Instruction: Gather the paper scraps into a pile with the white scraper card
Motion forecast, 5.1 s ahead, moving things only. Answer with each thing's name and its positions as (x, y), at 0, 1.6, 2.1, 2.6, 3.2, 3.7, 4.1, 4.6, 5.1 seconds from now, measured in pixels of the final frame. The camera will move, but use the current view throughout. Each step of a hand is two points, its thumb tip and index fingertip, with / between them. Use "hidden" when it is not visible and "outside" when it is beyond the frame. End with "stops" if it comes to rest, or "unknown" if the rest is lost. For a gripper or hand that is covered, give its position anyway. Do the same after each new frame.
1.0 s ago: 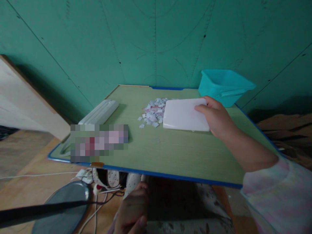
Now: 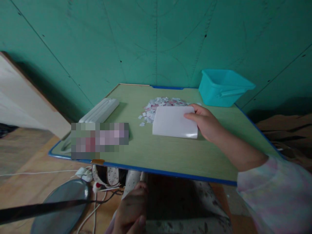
white scraper card: (175, 122) (167, 142) (166, 153) (164, 137) (159, 147) (157, 151) (159, 147) (161, 135) (205, 95)
left hand: (142, 218)/(142, 220) (142, 213)/outside (127, 220)/(134, 233) (113, 221)/(125, 205) (115, 221)/(125, 209) (127, 220)/(135, 210) (131, 219)/(136, 226) (124, 219)/(132, 215) (135, 215)/(134, 218)
right hand: (181, 116)/(182, 112) (172, 135)/(174, 129) (171, 145)/(172, 139) (171, 133)/(174, 129) (166, 144)/(170, 137) (166, 149)/(169, 141) (166, 146)/(170, 138) (170, 133)/(173, 126) (218, 90)/(217, 86)

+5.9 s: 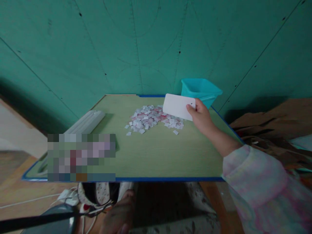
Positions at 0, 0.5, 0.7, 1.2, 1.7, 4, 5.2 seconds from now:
white scraper card: (179, 107) (177, 112) (177, 113) (174, 115) (172, 111) (172, 129) (171, 130)
right hand: (184, 105)/(184, 103) (182, 108)/(184, 107) (182, 109)/(184, 108) (181, 110)/(183, 109) (177, 110)/(180, 108) (178, 120)/(179, 118) (177, 122)/(177, 119)

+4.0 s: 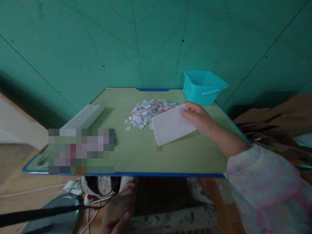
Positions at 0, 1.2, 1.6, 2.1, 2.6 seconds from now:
left hand: (123, 205)/(120, 211) (126, 218)/(131, 224) (124, 217)/(132, 216) (126, 219)/(133, 215) (125, 219)/(132, 216)

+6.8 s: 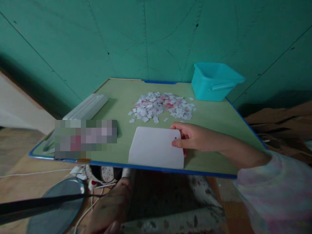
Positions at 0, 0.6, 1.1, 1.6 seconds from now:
white scraper card: (156, 148) (159, 130) (190, 97) (187, 101)
right hand: (166, 150)/(169, 138) (170, 131)/(172, 122) (201, 90)/(201, 90) (193, 97)/(197, 96)

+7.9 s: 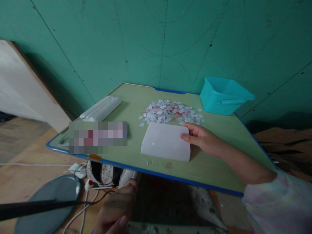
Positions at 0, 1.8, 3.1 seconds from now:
white scraper card: (166, 142) (174, 141) (165, 155)
small pinkish scrap: (169, 165) (169, 165) (166, 177)
left hand: (123, 222)/(128, 219) (119, 225)/(127, 223) (135, 227)/(140, 212)
right hand: (175, 139)/(179, 135) (178, 139)/(184, 135) (171, 153)/(176, 148)

